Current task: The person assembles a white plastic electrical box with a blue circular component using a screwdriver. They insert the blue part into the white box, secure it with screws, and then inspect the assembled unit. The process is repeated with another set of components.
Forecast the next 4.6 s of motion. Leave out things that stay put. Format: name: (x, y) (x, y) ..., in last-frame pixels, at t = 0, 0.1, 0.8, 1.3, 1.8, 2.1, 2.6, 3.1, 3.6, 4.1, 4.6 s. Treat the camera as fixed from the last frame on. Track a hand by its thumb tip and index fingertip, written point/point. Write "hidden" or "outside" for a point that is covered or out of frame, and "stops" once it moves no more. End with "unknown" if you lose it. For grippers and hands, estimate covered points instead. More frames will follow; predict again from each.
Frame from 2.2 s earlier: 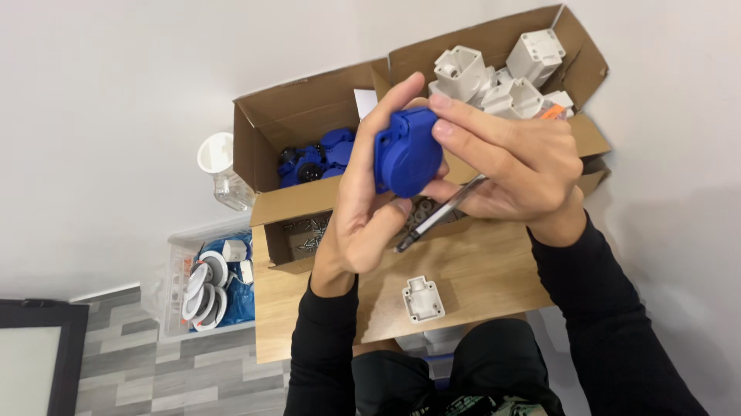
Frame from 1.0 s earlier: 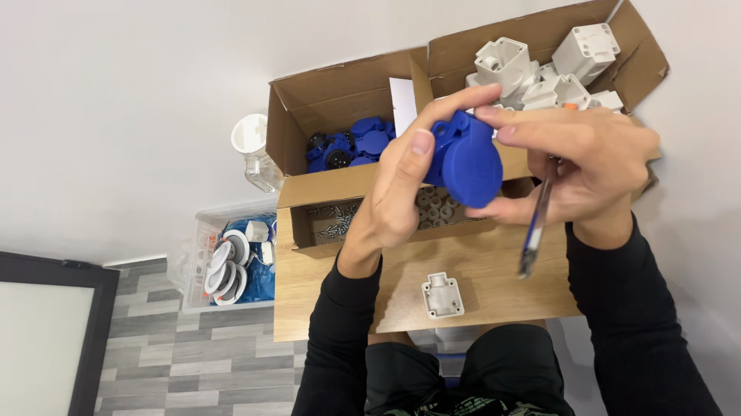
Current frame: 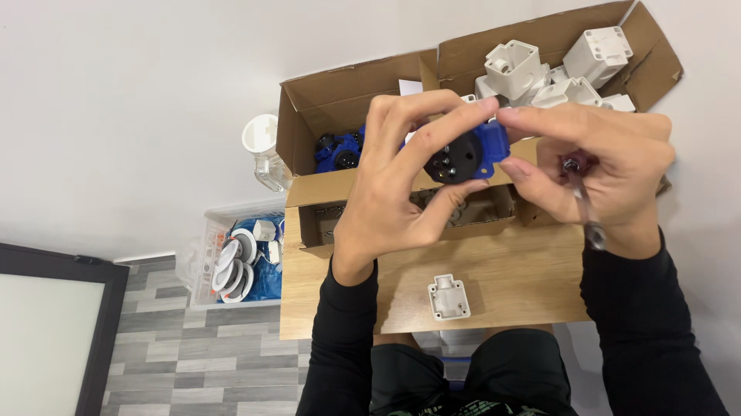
blue round socket with flip lid: (465, 154) (465, 157) (372, 120) (345, 129) hidden hidden hidden hidden hidden hidden hidden
empty white plastic box: (448, 299) (448, 299) (448, 299) (447, 289) (446, 281) (463, 187) (476, 177) (464, 171) (467, 167) (474, 162) (470, 160)
orange-handled screwdriver: (573, 171) (563, 168) (508, 229) (488, 282) (497, 257) (536, 203) (553, 207) (552, 212) (552, 212) (551, 210) (548, 207)
left hand: (481, 168)/(482, 110) (471, 158)/(480, 116) (393, 127)/(379, 72) (367, 135)/(353, 122) (353, 112)/(343, 95) (418, 151)/(424, 111) (453, 188)/(474, 123) (443, 194)/(457, 113) (458, 208)/(449, 112) (468, 210)/(465, 115) (466, 206)/(461, 117)
right hand: (505, 151)/(511, 113) (488, 163)/(500, 117) (466, 237)/(444, 194) (467, 343)/(434, 294) (468, 299)/(430, 262) (483, 209)/(476, 154) (486, 206)/(503, 152) (488, 201)/(516, 159) (492, 190)/(522, 150) (497, 169)/(527, 140) (504, 159)/(521, 141)

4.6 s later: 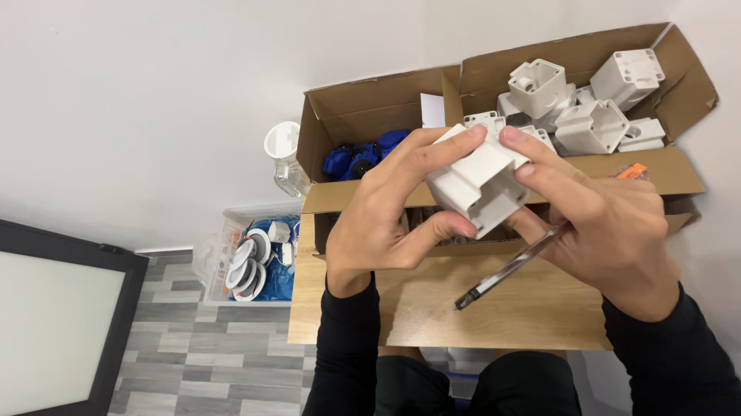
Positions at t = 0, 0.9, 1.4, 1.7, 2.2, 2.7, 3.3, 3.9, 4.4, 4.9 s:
empty white plastic box: (480, 181) (482, 184) (484, 181) (486, 183) (487, 192) (492, 200) (483, 199) (486, 222) stops
orange-handled screwdriver: (558, 232) (559, 232) (547, 234) (552, 233) (553, 237) (557, 244) (562, 247) (557, 268) (555, 264) (551, 265)
left hand: (474, 226)/(474, 139) (476, 229)/(472, 138) (484, 229)/(467, 142) (489, 229)/(467, 144) (469, 238)/(457, 143) (461, 243)/(453, 145) (470, 255)/(435, 161) (480, 273)/(432, 211) (475, 257)/(434, 217) (458, 242)/(437, 213)
right hand: (516, 181)/(534, 165) (525, 178)/(535, 160) (521, 184)/(530, 161) (529, 180)/(530, 160) (507, 190)/(519, 192) (514, 207)/(542, 213) (515, 208)/(547, 202) (535, 215)/(543, 218) (526, 214)/(539, 216) (536, 205)/(542, 214)

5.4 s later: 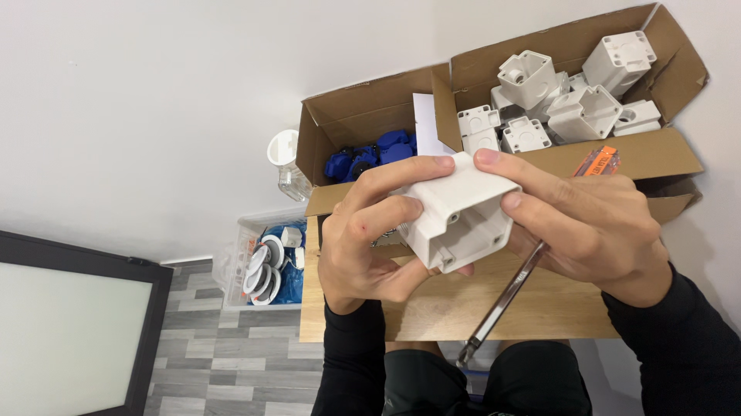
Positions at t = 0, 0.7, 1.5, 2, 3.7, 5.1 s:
empty white plastic box: (457, 213) (458, 211) (460, 196) (456, 114) hidden hidden
orange-handled screwdriver: (540, 248) (543, 248) (544, 237) outside (505, 271) (575, 273)
assembled white box with blue socket: hidden hidden hidden hidden (284, 255) (304, 251)
left hand: (436, 233)/(414, 214) (455, 234)/(417, 214) (475, 235)/(425, 198) (467, 141)/(435, 103) (255, 233)/(249, 232) (310, 244)/(293, 243)
right hand: (521, 193)/(521, 200) (531, 187)/(518, 198) (515, 177)/(501, 175) (685, 76)/(713, 85) (496, 276)/(487, 267) (574, 269)/(570, 260)

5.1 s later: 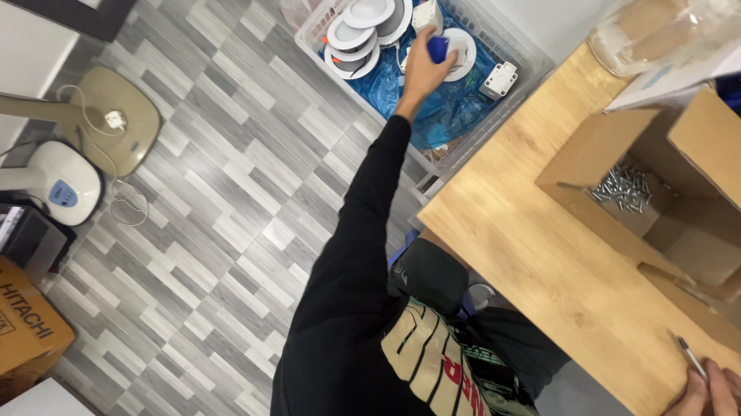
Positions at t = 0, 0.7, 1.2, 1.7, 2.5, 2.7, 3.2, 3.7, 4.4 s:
orange-handled screwdriver: (702, 372) (711, 401) (720, 412) outside (732, 409) stops
assembled white box with blue socket: (437, 50) (404, 191) (605, 334) (610, 339) (605, 329) (604, 329) (608, 332) stops
white plastic cable gland: hidden hidden (619, 349) (629, 357) (646, 351) (649, 353) (657, 357) hidden hidden
left hand: (456, 54)/(436, 27) (405, 227)/(399, 148) (594, 377)/(631, 346) (617, 380)/(654, 358) (651, 366)/(666, 354) (655, 377)/(665, 351) (652, 368)/(684, 359) (654, 371)/(676, 378) (662, 371)/(664, 367)
right hand: (699, 364)/(709, 359) (676, 370)/(703, 371) (682, 383)/(713, 379) (690, 389)/(716, 389) (614, 353)/(676, 342) (613, 350)/(662, 338) stops

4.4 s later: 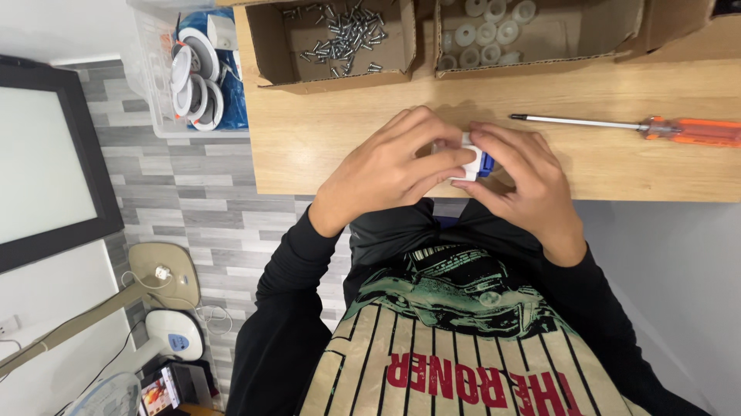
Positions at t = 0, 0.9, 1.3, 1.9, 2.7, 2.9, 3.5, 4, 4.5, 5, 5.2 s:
orange-handled screwdriver: (634, 126) (634, 126) (634, 126) (633, 151) (593, 181) (593, 181) (589, 185) stops
assembled white box with blue socket: (469, 159) (460, 162) (465, 164) (442, 137) stops
left hand: (463, 167)/(468, 161) (473, 67)/(469, 64) (487, 196)/(472, 162) (470, 164)/(457, 122) (465, 158)/(451, 113) stops
right hand: (454, 176)/(471, 132) (453, 180)/(474, 140) (596, 152)/(628, 126) (645, 169)/(676, 156) (669, 196)/(668, 182) (672, 194)/(664, 179) (651, 186)/(639, 182) (632, 213)/(649, 185) (646, 197)/(649, 187) (650, 184)/(639, 183) (636, 200)/(646, 188)

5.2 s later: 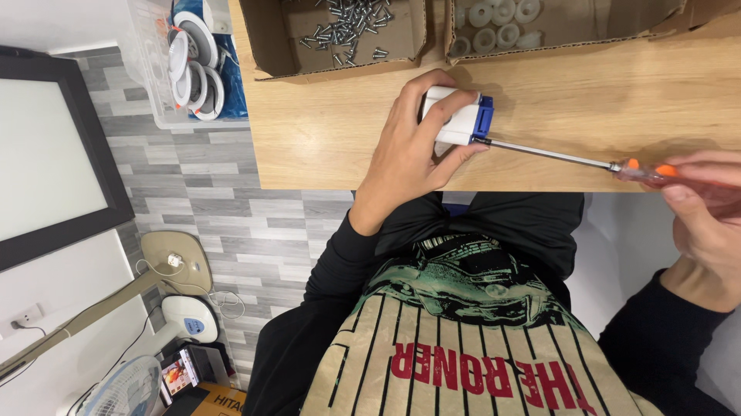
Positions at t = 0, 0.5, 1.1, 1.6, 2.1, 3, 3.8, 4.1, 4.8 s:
orange-handled screwdriver: (614, 168) (613, 168) (614, 168) (616, 167) (621, 164) (623, 166) (633, 166) (635, 164) (661, 159)
left hand: (487, 145)/(470, 94) (486, 143)/(469, 92) (487, 143)/(470, 92) (488, 142)/(470, 92) (488, 141)/(471, 91) (487, 141)/(470, 92) (494, 141)/(473, 90) (495, 147)/(495, 133) (406, 44)/(365, 51)
right hand: (669, 184)/(681, 171) (695, 169)/(682, 166) (688, 165)/(676, 163) (708, 174)/(683, 159) (673, 189)/(693, 185) (674, 204)/(700, 156) (670, 183)/(694, 210) (674, 185)/(698, 205) (706, 186)/(721, 192)

